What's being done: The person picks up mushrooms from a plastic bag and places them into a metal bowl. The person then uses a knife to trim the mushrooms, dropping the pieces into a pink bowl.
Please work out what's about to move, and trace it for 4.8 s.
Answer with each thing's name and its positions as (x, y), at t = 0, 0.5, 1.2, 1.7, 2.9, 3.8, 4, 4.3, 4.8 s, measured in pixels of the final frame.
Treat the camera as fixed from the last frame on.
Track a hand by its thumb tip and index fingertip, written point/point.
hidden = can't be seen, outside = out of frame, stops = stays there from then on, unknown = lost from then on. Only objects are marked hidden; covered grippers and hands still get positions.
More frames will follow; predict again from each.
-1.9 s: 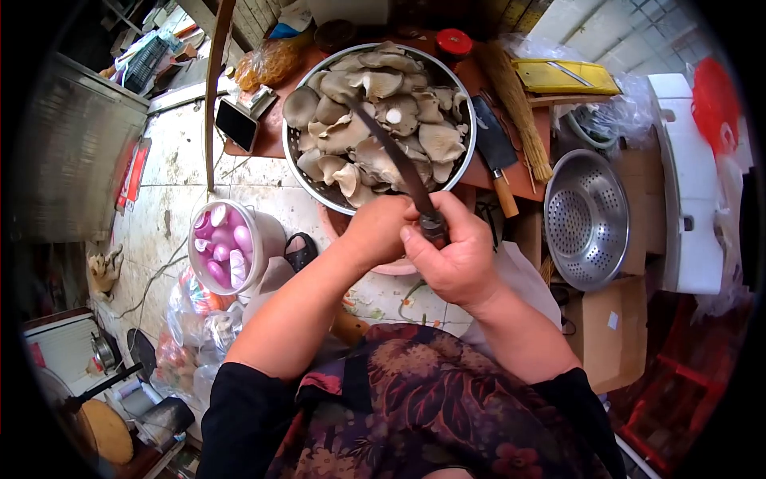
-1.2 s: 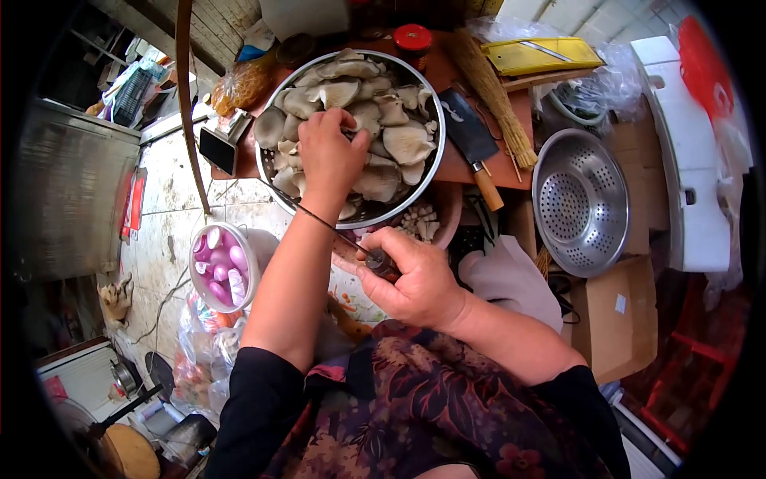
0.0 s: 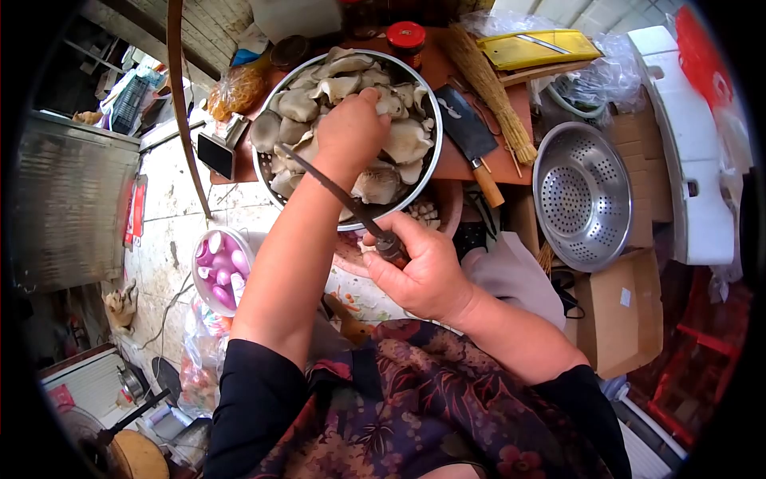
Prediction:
curved knife with wooden handle: (349, 204) (469, 152) (421, 171) (436, 184) (479, 170) (398, 203) (321, 239) (317, 346) (253, 414)
single oyster mushroom: (390, 105) (403, 131) (367, 211) (366, 229) hidden hidden hidden hidden hidden
left hand: (383, 117)/(372, 96) (399, 160)/(388, 130) (360, 227)/(352, 197) (362, 251)/(351, 242) (372, 127)/(382, 96) (289, 202)/(271, 158) (241, 337)/(221, 317) (298, 423)/(295, 418) (331, 406)/(318, 400)
right hand: (369, 255)/(374, 237) (433, 184)/(439, 172) (397, 223)/(400, 200) (425, 204)/(410, 197) (448, 210)/(447, 192) (379, 238)/(379, 219) (328, 283)/(325, 267) (311, 356)/(305, 343) (277, 433)/(272, 423)

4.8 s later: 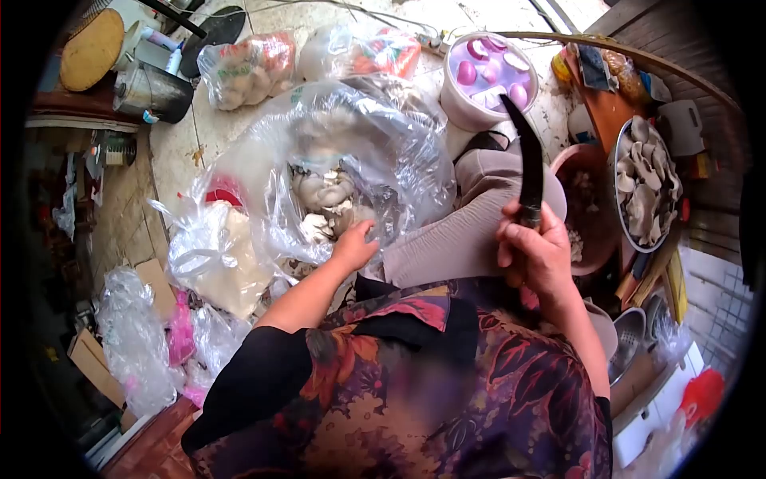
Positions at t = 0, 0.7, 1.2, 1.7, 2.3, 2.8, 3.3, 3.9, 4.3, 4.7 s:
curved knife with wooden handle: (531, 186) (539, 190) (539, 188) (534, 186) (550, 189) (664, 252) (637, 281) (611, 281) (604, 269) (601, 269)
small oyster mushroom cluster: hidden hidden hidden hidden (366, 213) (638, 272) (619, 286) (610, 268) (608, 275) (586, 283)
left hand: (374, 241)/(370, 221) (342, 210)/(349, 208) (328, 220)/(327, 209) (348, 211)/(348, 209) (359, 212)/(364, 193) (620, 256)/(666, 225) (627, 268)/(629, 249) (610, 253)/(610, 231) (608, 262)/(611, 242) (593, 272)/(597, 252)
right hand: (509, 226)/(506, 210) (514, 232)/(514, 212) (513, 232)/(514, 211) (515, 235)/(514, 215) (528, 243)/(523, 219) (644, 272)/(639, 253) (623, 291)/(622, 275) (596, 292)/(601, 288) (582, 298)/(589, 290) (578, 294)/(585, 286)

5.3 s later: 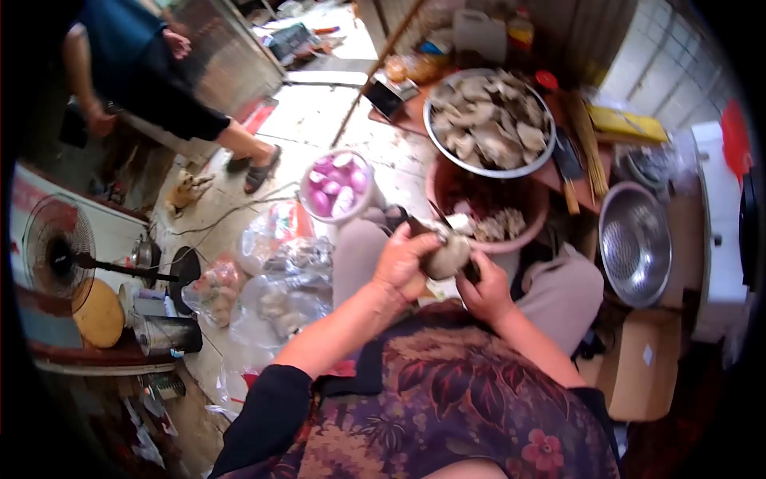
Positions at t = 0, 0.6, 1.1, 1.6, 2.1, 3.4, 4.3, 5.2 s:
curved knife with wooden handle: (450, 228) (493, 263) (519, 227) (515, 222) (500, 220) (354, 283) stops
small oyster mushroom cluster: (443, 251) (470, 237) (449, 196) (456, 124) (463, 129) stops
left hand: (439, 240)/(436, 217) (469, 224)/(461, 203) (452, 186)/(443, 170) (447, 114)/(434, 110) (428, 136)/(425, 128) (333, 345)/(336, 346) (346, 347)/(345, 345) (339, 345)/(332, 335)
right hand: (458, 272)/(464, 264) (479, 264)/(488, 252) (500, 253)/(503, 249) (498, 250)/(501, 246) (484, 249)/(487, 244) (361, 317)/(358, 308) stops

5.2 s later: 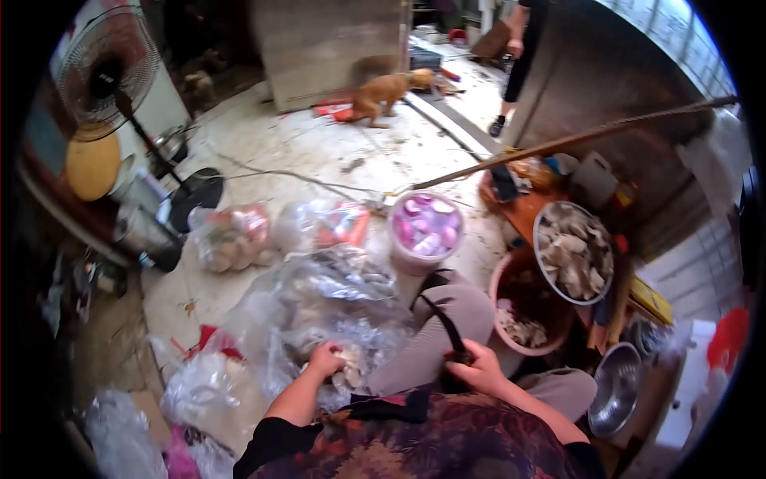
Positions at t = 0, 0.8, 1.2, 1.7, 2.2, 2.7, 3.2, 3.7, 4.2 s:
curved knife with wooden handle: (452, 334) (482, 340) (561, 328) (608, 335) (587, 322) (580, 317) (574, 323) (588, 312) (613, 281)
large oyster mushroom cluster: (348, 365) (336, 341) (553, 316) (582, 339) (554, 342) (540, 347) (540, 334) (561, 320) (583, 264)
left hand: (342, 365)/(338, 352) (323, 350)/(313, 329) (526, 330)/(546, 309) (566, 346)/(582, 331) (551, 341)/(562, 326) (533, 342)/(543, 326) (534, 324)/(541, 305) (550, 321)/(558, 299) (571, 263)/(574, 246)
right hand: (449, 365)/(449, 353) (470, 371)/(471, 361) (540, 353)/(540, 343) (592, 346)/(591, 337) (572, 337)/(574, 330) (567, 333)/(566, 330) (562, 336)/(558, 333) (581, 327)/(576, 318) (602, 296)/(601, 293)

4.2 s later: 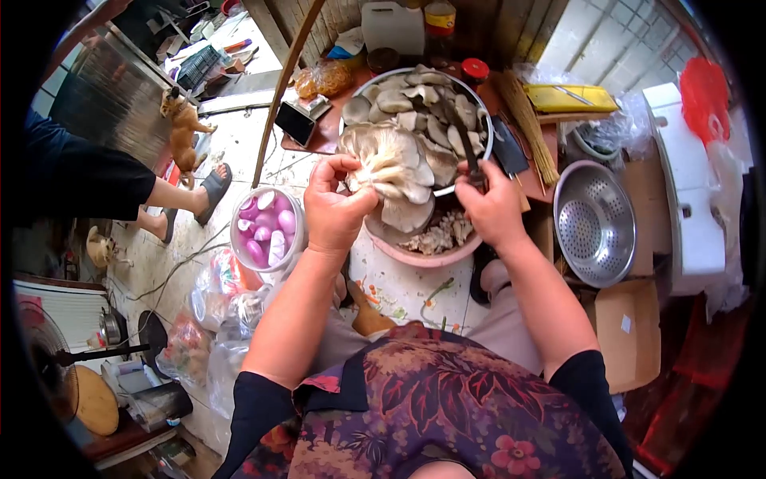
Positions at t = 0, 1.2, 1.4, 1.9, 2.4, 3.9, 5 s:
curved knife with wooden handle: (467, 150) (419, 145) (418, 152) (423, 156) (425, 155) (417, 148) (426, 153)
large oyster mushroom cluster: (389, 174) (388, 116) (389, 118) (394, 124) (394, 123) (385, 120) (389, 129)
left hand: (368, 189)/(355, 166) (383, 126)/(373, 112) (380, 123)/(371, 111) (386, 125)/(377, 112) (387, 123)/(377, 111) (363, 121)/(361, 103) (379, 129)/(381, 117)
right hand: (461, 183)/(462, 175) (416, 174)/(423, 174) (413, 182)/(422, 181) (416, 181)/(425, 183) (419, 178)/(425, 183) (417, 177)/(422, 173) (428, 173)/(438, 166)

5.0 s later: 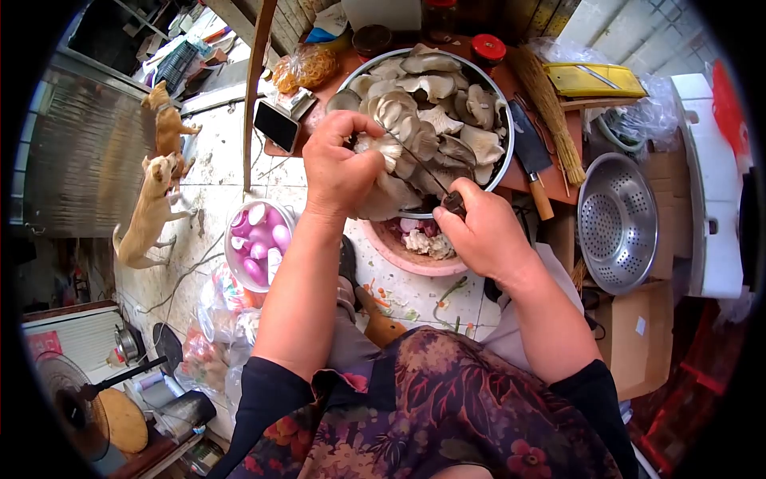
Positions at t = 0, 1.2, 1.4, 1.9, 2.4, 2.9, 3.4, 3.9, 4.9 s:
curved knife with wooden handle: (436, 180) (431, 144) (420, 166) (465, 138) (474, 136) (437, 146) (408, 170) (404, 170) (385, 165)
large oyster mushroom cluster: (385, 150) (374, 148) (370, 160) (392, 145) (408, 147) (380, 128) (380, 116) (373, 111) (343, 99)
left hand: (371, 151)/(373, 134) (350, 142)/(350, 127) (354, 149)/(356, 131) (352, 145)/(361, 113) (393, 161)/(386, 129) (351, 124)/(339, 114) (350, 115)/(342, 116) (355, 119)/(338, 124) (313, 109)/(313, 108)
right hand: (440, 211)/(451, 195) (432, 185)/(433, 186) (426, 206)/(426, 198) (443, 165)/(445, 162) (449, 164)/(448, 155) (435, 190)/(445, 171) (413, 211)/(425, 196) (408, 207)/(421, 189) (384, 192)/(397, 179)

